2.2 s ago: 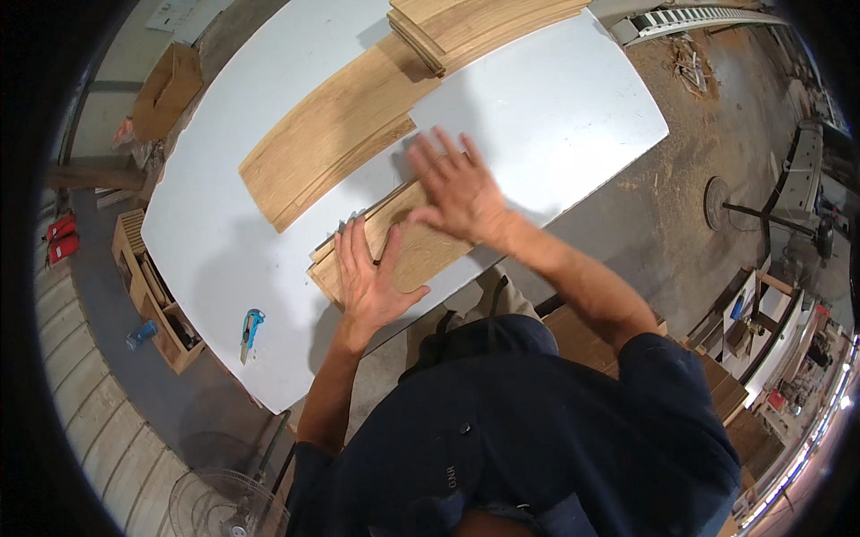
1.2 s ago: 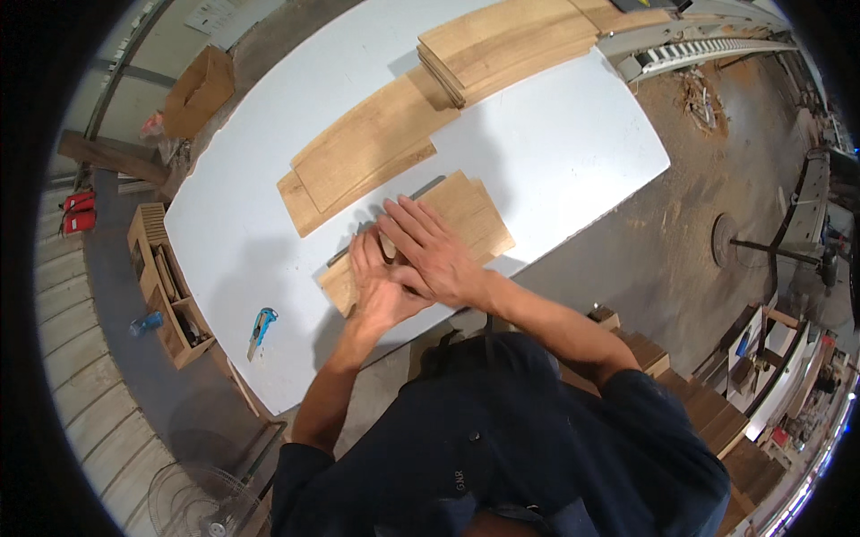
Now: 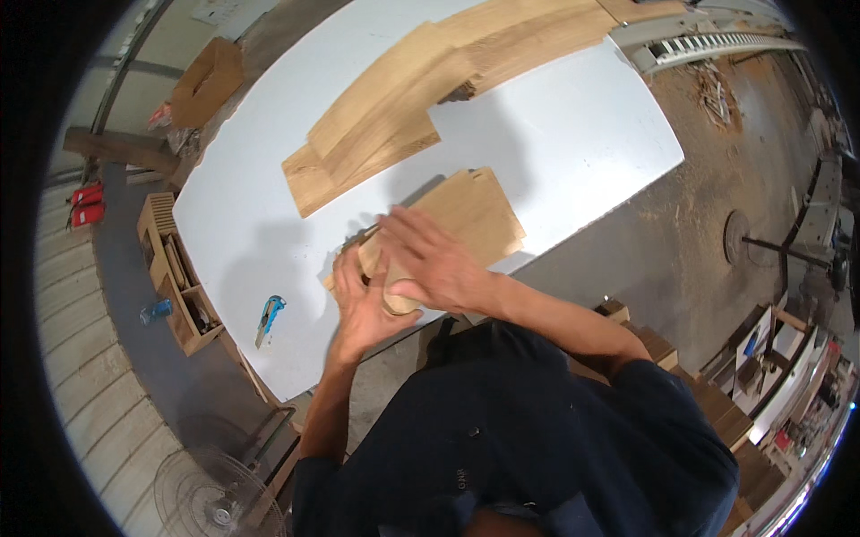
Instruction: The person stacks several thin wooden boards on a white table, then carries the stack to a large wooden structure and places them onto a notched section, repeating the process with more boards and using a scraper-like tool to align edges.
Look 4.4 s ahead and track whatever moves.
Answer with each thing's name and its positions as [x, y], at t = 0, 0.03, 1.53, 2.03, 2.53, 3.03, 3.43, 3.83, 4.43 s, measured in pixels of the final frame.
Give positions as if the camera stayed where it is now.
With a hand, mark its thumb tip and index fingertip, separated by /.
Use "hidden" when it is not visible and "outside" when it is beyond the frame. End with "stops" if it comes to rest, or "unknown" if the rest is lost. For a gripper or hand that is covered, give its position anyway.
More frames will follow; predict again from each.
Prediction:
two-tone wood-grain board: hidden hidden hidden hidden hidden [432, 76] [407, 90] [386, 152] [448, 256]
thin wood-grain board: [372, 148] [372, 148] [372, 148] [372, 148] [379, 175] [431, 256] [433, 259] [433, 259] hidden
thin wood-grain board: [387, 99] [387, 99] [438, 249] [433, 256] [433, 256] hidden hidden hidden hidden
left hand: [411, 311]/[393, 253] [420, 313]/[408, 258] [439, 305]/[415, 244] [392, 225]/[355, 163] [372, 233]/[346, 162] [442, 306]/[419, 242] [407, 183]/[367, 118] [386, 231]/[353, 149] [447, 314]/[427, 242]
right hand: [397, 287]/[388, 229] [386, 289]/[375, 230] [394, 278]/[392, 214] [567, 178]/[585, 155] [497, 243]/[510, 197] [422, 243]/[425, 179] [574, 191]/[584, 169] [540, 236]/[557, 190] [494, 164]/[514, 121]

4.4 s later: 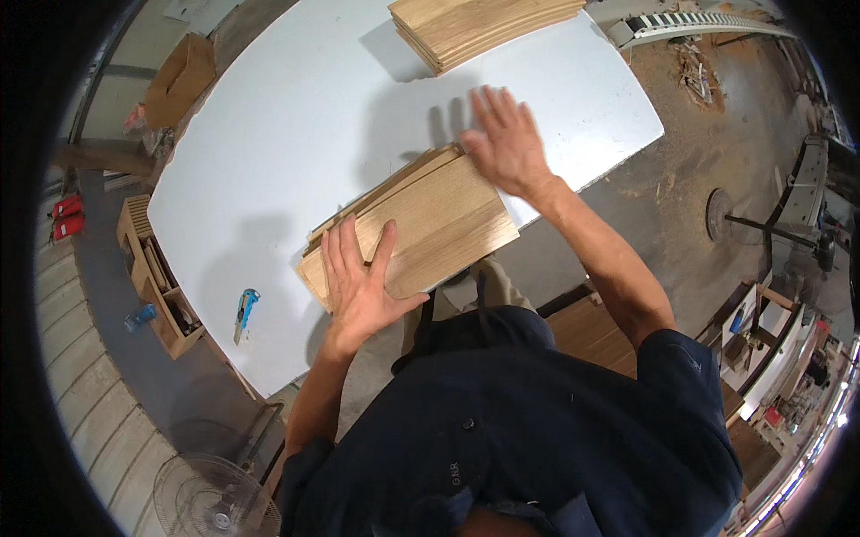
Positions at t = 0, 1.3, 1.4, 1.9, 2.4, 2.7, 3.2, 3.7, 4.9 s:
stack of wooden boards: [410, 234] [380, 224] [369, 206] [382, 205] [387, 204] [385, 209] [513, 257] [702, 276] [769, 387]
two-tone wood-grain board: [414, 235] [388, 238] [387, 240] [398, 234] [401, 237] [412, 241] [516, 302] [694, 292] [772, 388]
left hand: [419, 298]/[394, 223] [337, 273]/[317, 242] [334, 268]/[296, 239] [355, 273]/[298, 233] [356, 269]/[303, 231] [354, 267]/[303, 228] [414, 301]/[391, 236] [683, 237]/[684, 205] [780, 363]/[772, 364]
right hand: [462, 140]/[481, 95] [446, 192]/[451, 147] [463, 195]/[460, 124] [476, 224]/[484, 115] [472, 217]/[482, 128] [483, 209]/[488, 149] [578, 280]/[587, 225] [698, 311]/[691, 298] [756, 407]/[742, 406]

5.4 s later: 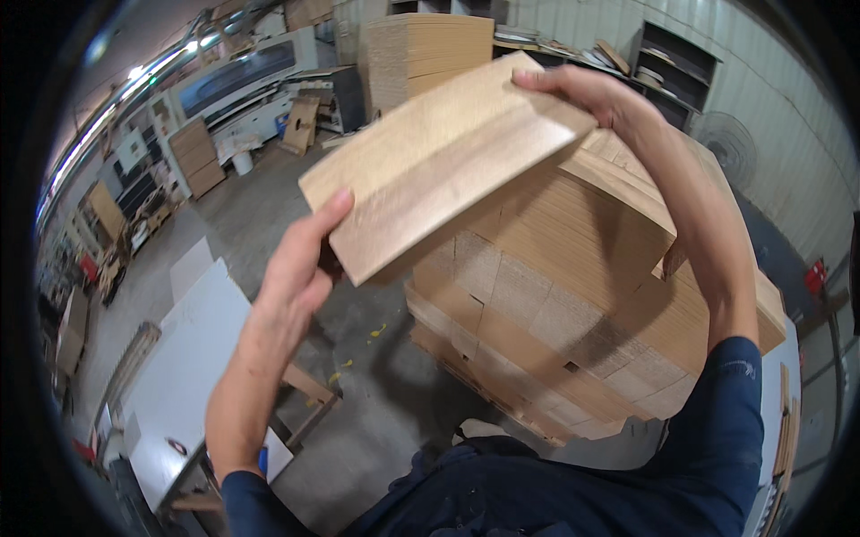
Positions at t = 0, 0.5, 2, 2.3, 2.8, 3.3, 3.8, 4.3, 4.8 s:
stack of wooden boards: [446, 168] [470, 105] [499, 126] [500, 125] [499, 129] [524, 132] [540, 139] [531, 135] [526, 135]
two-tone wood-grain board: [443, 164] [465, 86] [507, 100] [505, 98] [504, 99] [529, 97] [550, 105] [542, 102] [536, 102]
left hand: [344, 190]/[352, 194] [428, 74]/[414, 100] [469, 144]/[430, 113] [468, 141]/[431, 113] [464, 141]/[428, 113] [371, 95]/[383, 85] [359, 70]/[402, 68] [362, 68]/[401, 63] [360, 66]/[398, 60]
right hand: [509, 76]/[510, 95] [508, 45]/[512, 59] [542, 118]/[544, 112] [539, 115]/[542, 111] [534, 112]/[538, 109] [517, 68]/[526, 101] [536, 77]/[547, 102] [522, 69]/[523, 89] [520, 72]/[522, 97]

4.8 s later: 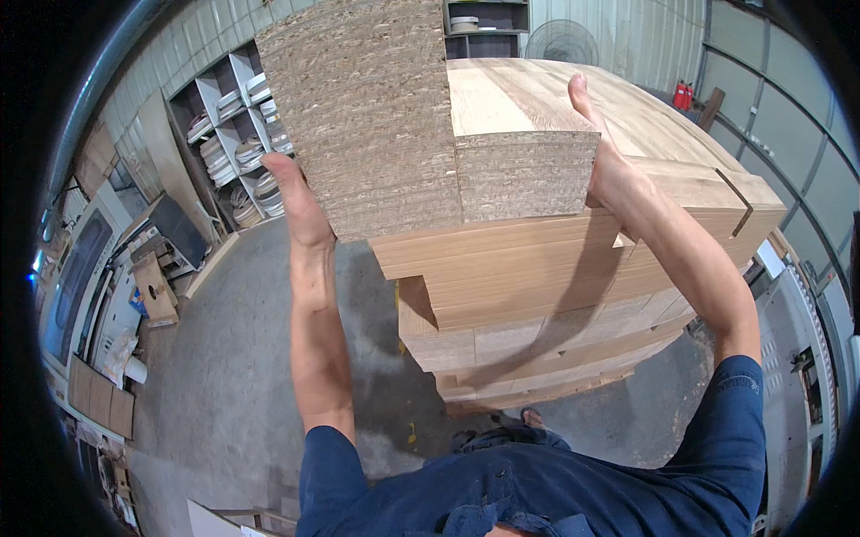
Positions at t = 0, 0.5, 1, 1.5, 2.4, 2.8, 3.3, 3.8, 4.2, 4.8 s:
stack of wooden boards: [524, 148] [524, 140] [507, 146] [488, 144] [526, 142] [544, 144] [536, 144] [524, 164] stops
two-tone wood-grain board: [517, 102] [519, 96] [496, 102] [477, 111] [512, 96] [542, 95] [541, 99] [553, 91] [585, 106] [264, 144]
left hand: [266, 155]/[315, 114] [265, 151]/[318, 113] [561, 254]/[517, 161] [572, 227]/[516, 138] [220, 213]/[263, 144] [282, 143]/[337, 94] [281, 160]/[330, 104] [274, 214]/[275, 162] [428, 228]/[347, 59] [232, 181]/[224, 157]
right hand: [582, 78]/[538, 105] [590, 78]/[548, 108] [523, 27]/[529, 47] [479, 65]/[478, 78] [558, 66]/[535, 96] [560, 62]/[498, 83] [531, 79]/[514, 97] [571, 65]/[561, 69] [696, 63]/[646, 14] [600, 62]/[552, 90]

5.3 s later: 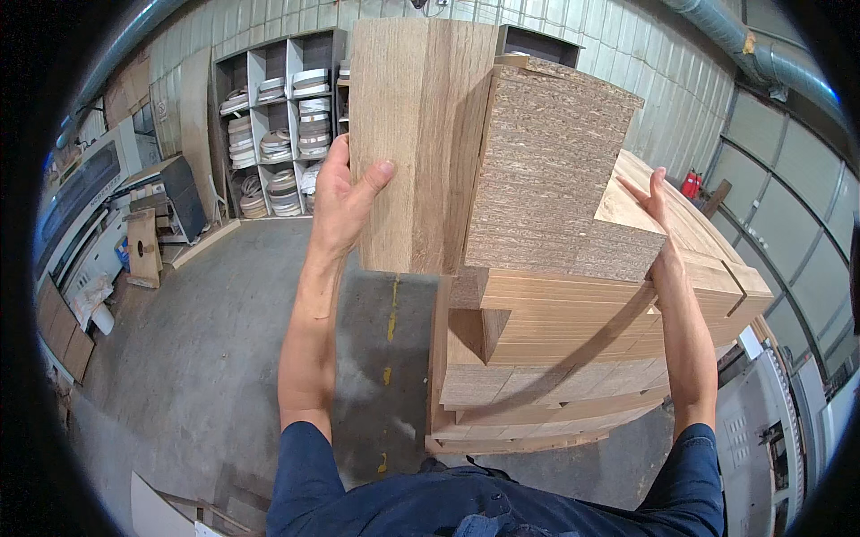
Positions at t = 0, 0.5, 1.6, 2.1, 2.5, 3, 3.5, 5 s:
two-tone wood-grain board: [417, 148] [418, 148] [421, 146] [422, 147] [422, 146] [419, 148] [418, 148] [671, 247]
left hand: [393, 161]/[380, 135] [393, 161]/[382, 135] [394, 163]/[384, 136] [395, 164]/[385, 135] [394, 163]/[384, 136] [392, 164]/[379, 138] [393, 163]/[382, 137] [607, 286]/[598, 214]
right hand: [662, 169]/[611, 180] [659, 168]/[602, 182] [653, 64]/[597, 83] [652, 73]/[598, 82] [612, 80]/[591, 71] [628, 132]/[588, 132] [621, 152]/[583, 148] [692, 322]/[702, 240]

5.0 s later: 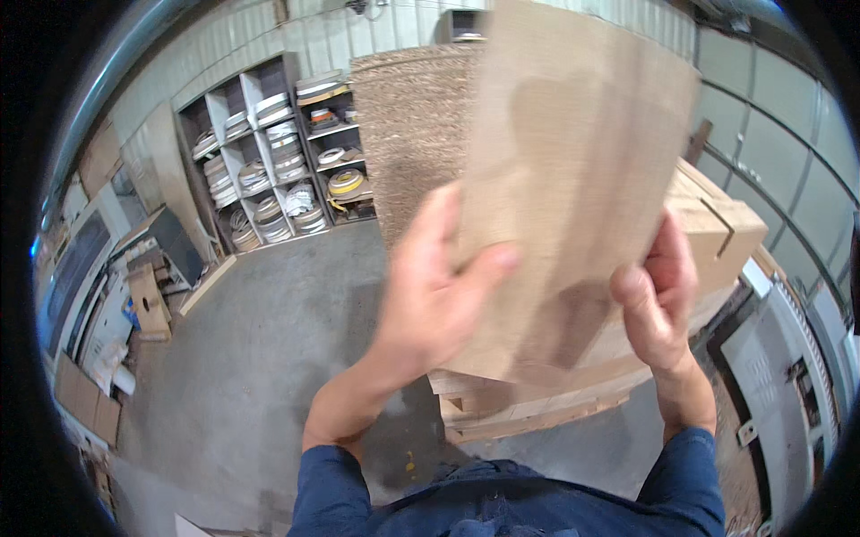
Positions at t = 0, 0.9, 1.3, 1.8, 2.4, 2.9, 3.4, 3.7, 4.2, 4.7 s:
two-tone wood-grain board: [564, 195] [576, 164] [553, 153] [548, 149] [557, 146] hidden hidden hidden hidden hidden
left hand: [513, 252]/[492, 179] [490, 220]/[471, 167] [410, 189]/[344, 162] [425, 194]/[398, 170] [344, 175]/[365, 154] [388, 64]/[409, 62] [411, 52]/[432, 52] [412, 53]/[435, 53] [409, 53]/[432, 53] [395, 89]/[435, 90]
right hand: [621, 275]/[632, 180] [629, 158]/[608, 144] [598, 185]/[593, 158] [593, 179]/[590, 153] [628, 177]/[621, 145] [560, 51]/[605, 39] [524, 25]/[577, 53] [535, 27]/[579, 56] [558, 32]/[563, 59] [574, 51]/[554, 69]

